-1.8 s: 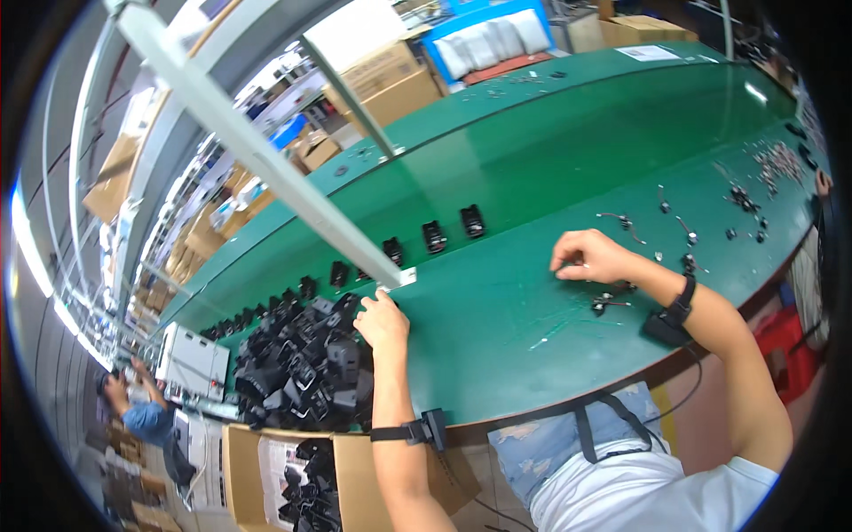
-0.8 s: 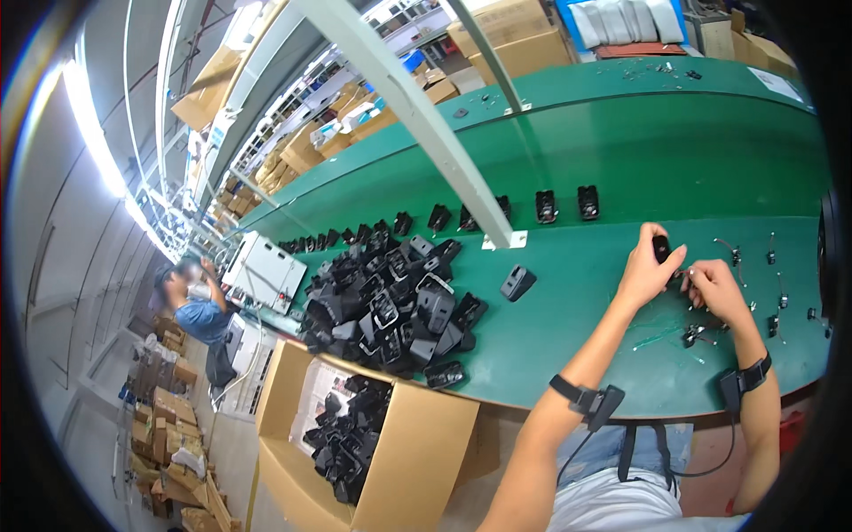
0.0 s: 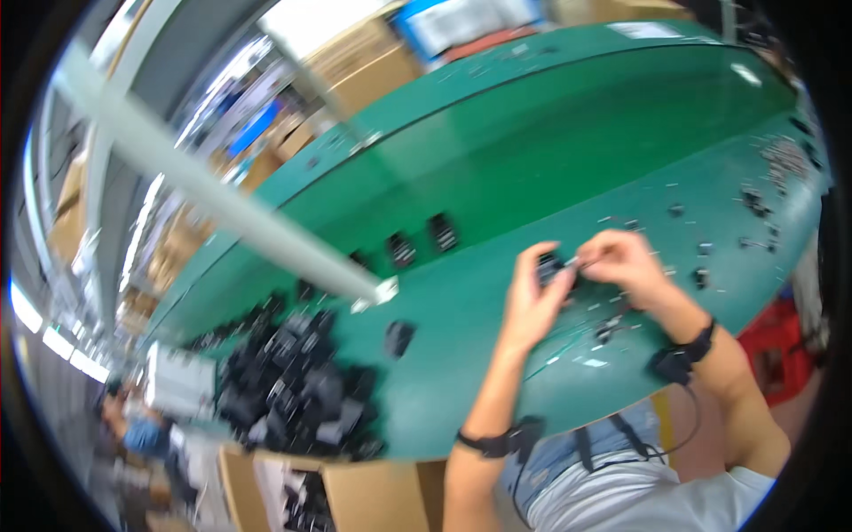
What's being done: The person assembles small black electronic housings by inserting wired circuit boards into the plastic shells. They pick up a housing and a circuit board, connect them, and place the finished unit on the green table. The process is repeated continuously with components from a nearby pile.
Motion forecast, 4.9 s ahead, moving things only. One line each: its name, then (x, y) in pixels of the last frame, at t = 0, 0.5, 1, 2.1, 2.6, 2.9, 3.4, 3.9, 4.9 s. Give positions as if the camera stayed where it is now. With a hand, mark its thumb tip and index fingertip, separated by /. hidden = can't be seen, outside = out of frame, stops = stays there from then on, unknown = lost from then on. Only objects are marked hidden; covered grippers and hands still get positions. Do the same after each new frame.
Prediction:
black plastic housing: (551, 270) (573, 293) (570, 282) (576, 275) (568, 278) (569, 279) (581, 281) (565, 268) (512, 305)
small wired circuit board: (576, 263) (603, 255) (587, 258) (581, 273) (572, 293) (576, 296) (580, 296) hidden hidden
left hand: (570, 270)/(553, 244) (586, 270)/(577, 270) (572, 266)/(571, 258) (588, 296)/(561, 258) (581, 285)/(547, 288) (586, 286)/(545, 297) (594, 290)/(559, 296) (563, 285)/(540, 283) (519, 311)/(508, 278)
right hand: (590, 271)/(588, 260) (600, 260)/(598, 255) (591, 255)/(588, 246) (591, 274)/(592, 265) (579, 300)/(584, 290) (586, 300)/(591, 293) (589, 298)/(592, 294) (573, 299)/(565, 272) (535, 306)/(526, 303)

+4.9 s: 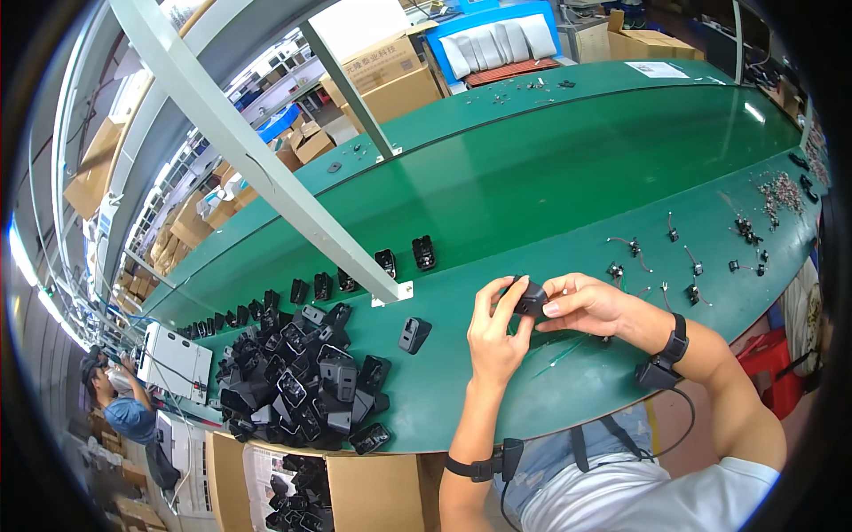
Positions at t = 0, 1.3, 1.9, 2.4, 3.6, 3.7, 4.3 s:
black plastic housing: (530, 298) (440, 248) stops
black plastic housing: (414, 335) (481, 308) (526, 289) (550, 301) (548, 299) (545, 300) (533, 315)
small wired circuit board: hidden (547, 295) (576, 276) (555, 311) hidden hidden hidden
left hand: (531, 310)/(524, 279) (496, 312)/(466, 290) (527, 314)/(513, 266) (543, 321)/(541, 279) (523, 289)/(532, 280) (525, 290)/(533, 281) (525, 287)/(521, 295)
right hand: (546, 304)/(539, 302) (559, 304)/(546, 285) (562, 287)/(557, 282) (563, 314)/(558, 307) (554, 325)/(547, 309) (556, 323)/(548, 310) (562, 304)/(538, 305)

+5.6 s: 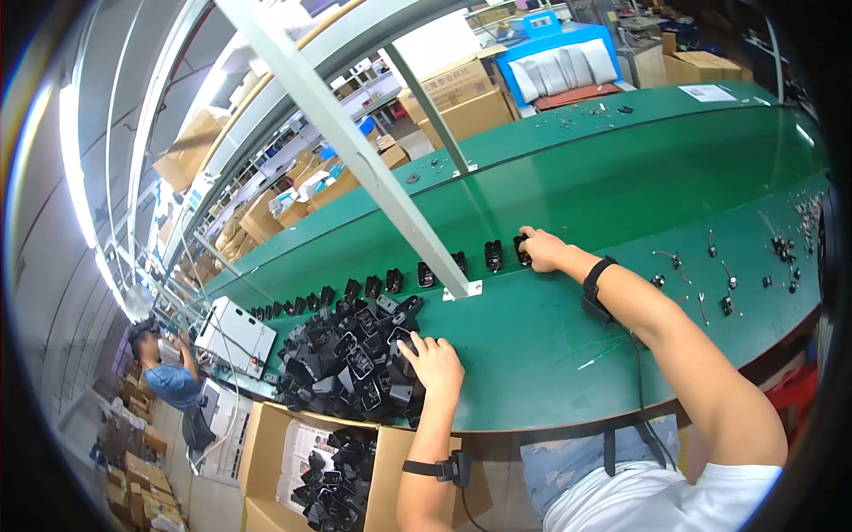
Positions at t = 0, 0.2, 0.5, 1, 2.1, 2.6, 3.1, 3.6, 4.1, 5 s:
black plastic housing: (405, 346) (453, 347) (541, 304) (577, 297) (604, 288) (604, 288) (603, 292) (600, 291) (540, 245) (508, 255)
black plastic housing: (422, 418) (422, 418) (422, 418) (422, 418) (422, 418) (422, 418) (422, 418) (422, 418) (426, 418) (545, 342)
small wired circuit board: hidden hidden (649, 282) (626, 280) (613, 288) hidden hidden hidden hidden hidden
left hand: (445, 357)/(436, 349) (453, 349)/(445, 341) (552, 306)/(536, 290) (585, 298)/(581, 275) (612, 316)/(592, 271) (614, 319)/(600, 269) (620, 320)/(599, 272) (620, 304)/(592, 268) (444, 418)/(418, 413) (569, 349)/(550, 342)
right hand: (535, 260)/(522, 254) (555, 272)/(540, 255) (644, 295)/(637, 281) (634, 280)/(622, 268) (618, 296)/(620, 288) (614, 306)/(610, 296) (621, 323)/(608, 309) (624, 299)/(615, 301) (545, 265)/(543, 253) (614, 299)/(606, 291)

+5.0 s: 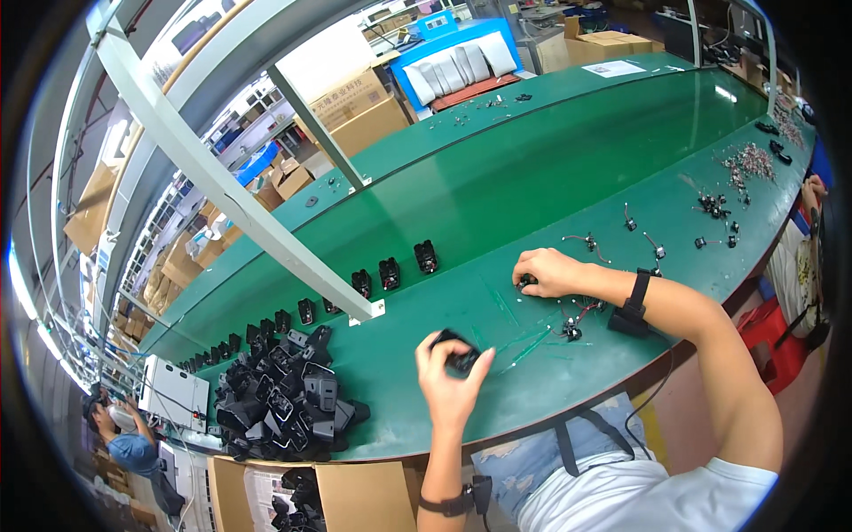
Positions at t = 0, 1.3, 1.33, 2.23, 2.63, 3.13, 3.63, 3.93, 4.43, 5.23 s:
black plastic housing: (457, 354) (502, 301) (504, 300) (494, 301) (488, 306) (442, 335) (440, 250) (440, 237) stops
black plastic housing: hidden hidden hidden (321, 389) (321, 389) (321, 389) (323, 383) (324, 381) (359, 361) (466, 274)
small wired circuit board: (527, 281) (512, 323) (513, 323) hidden hidden hidden hidden hidden hidden hidden
small wired circuit board: hidden hidden hidden hidden hidden hidden (574, 329) (574, 329) (569, 328) (536, 283)
left hand: (486, 355)/(463, 351) (534, 334)/(493, 293) (534, 334)/(492, 292) (531, 333)/(491, 289) (538, 330)/(500, 291) (522, 317)/(473, 286) (349, 395)/(312, 387) (339, 387)/(313, 380) (368, 364)/(344, 353) (476, 279)/(457, 265)
right hand: (531, 292)/(521, 285) (517, 324)/(512, 317) (517, 325)/(513, 317) (524, 340)/(519, 330) (523, 326)/(524, 329) (507, 315)/(505, 310) (454, 266)/(456, 252) (474, 259)/(469, 241) (572, 341)/(557, 314) (524, 297)/(519, 280)

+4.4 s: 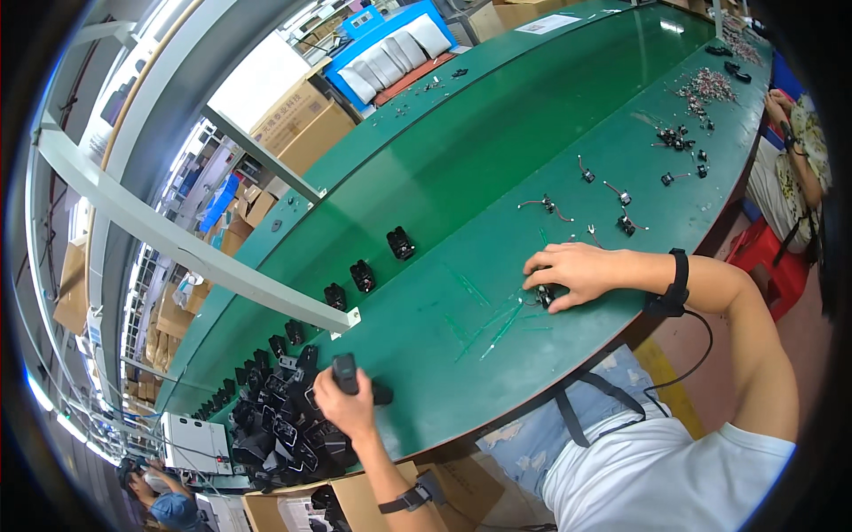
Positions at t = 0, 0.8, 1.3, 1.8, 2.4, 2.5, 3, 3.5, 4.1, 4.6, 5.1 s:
black plastic housing: (346, 372) (419, 266) (439, 262) (455, 259) (458, 268) (470, 272) (467, 257) (475, 269) (474, 262) (471, 268) (398, 234)
small wired circuit board: (546, 295) (502, 257) (497, 265) (501, 265) (501, 265) (502, 258) (499, 272) (500, 295) hidden hidden hidden
left hand: (357, 373)/(331, 368) (434, 269)/(413, 259) (430, 270)/(436, 251) (442, 270)/(461, 249) (443, 269)/(480, 253) (448, 266)/(495, 267) (474, 284)/(504, 273) (452, 283)/(488, 275) (456, 266)/(486, 268) (473, 266)/(475, 297) (397, 289)/(371, 285)
right hand: (551, 309)/(529, 285) (491, 274)/(483, 258) (502, 263)/(493, 255) (501, 262)/(493, 253) (504, 261)/(496, 255) (505, 254)/(500, 250) (504, 268)/(506, 261) (503, 295)/(506, 287) (501, 309)/(494, 290) (506, 277)/(500, 280) (424, 251)/(422, 238)

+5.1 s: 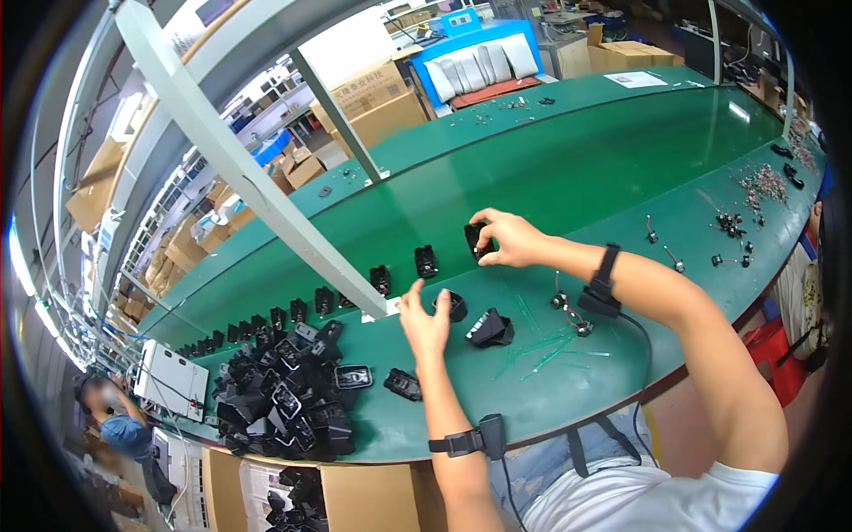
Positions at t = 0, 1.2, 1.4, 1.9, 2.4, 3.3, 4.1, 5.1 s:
black plastic housing: (478, 239) (455, 249) stops
black plastic housing: (453, 306) (536, 307) (542, 317) (535, 319) (539, 314) (533, 321) (528, 324) (491, 235)
small wired circuit board: (559, 301) (561, 280) (560, 282) (551, 296) (551, 293) (542, 322) hidden hidden
left hand: (446, 293)/(419, 281) (545, 323)/(534, 271) (549, 329)/(547, 286) (552, 315)/(541, 301) (547, 319)/(545, 291) (513, 296)/(533, 300) (509, 291)/(514, 294) (514, 312)/(486, 297)
right hand: (484, 263)/(485, 250) (556, 291)/(557, 278) (558, 294)/(550, 279) (558, 299)/(544, 287) (562, 296)/(558, 288) (547, 329)/(549, 323) (543, 352)/(534, 332) (490, 259)/(490, 245)

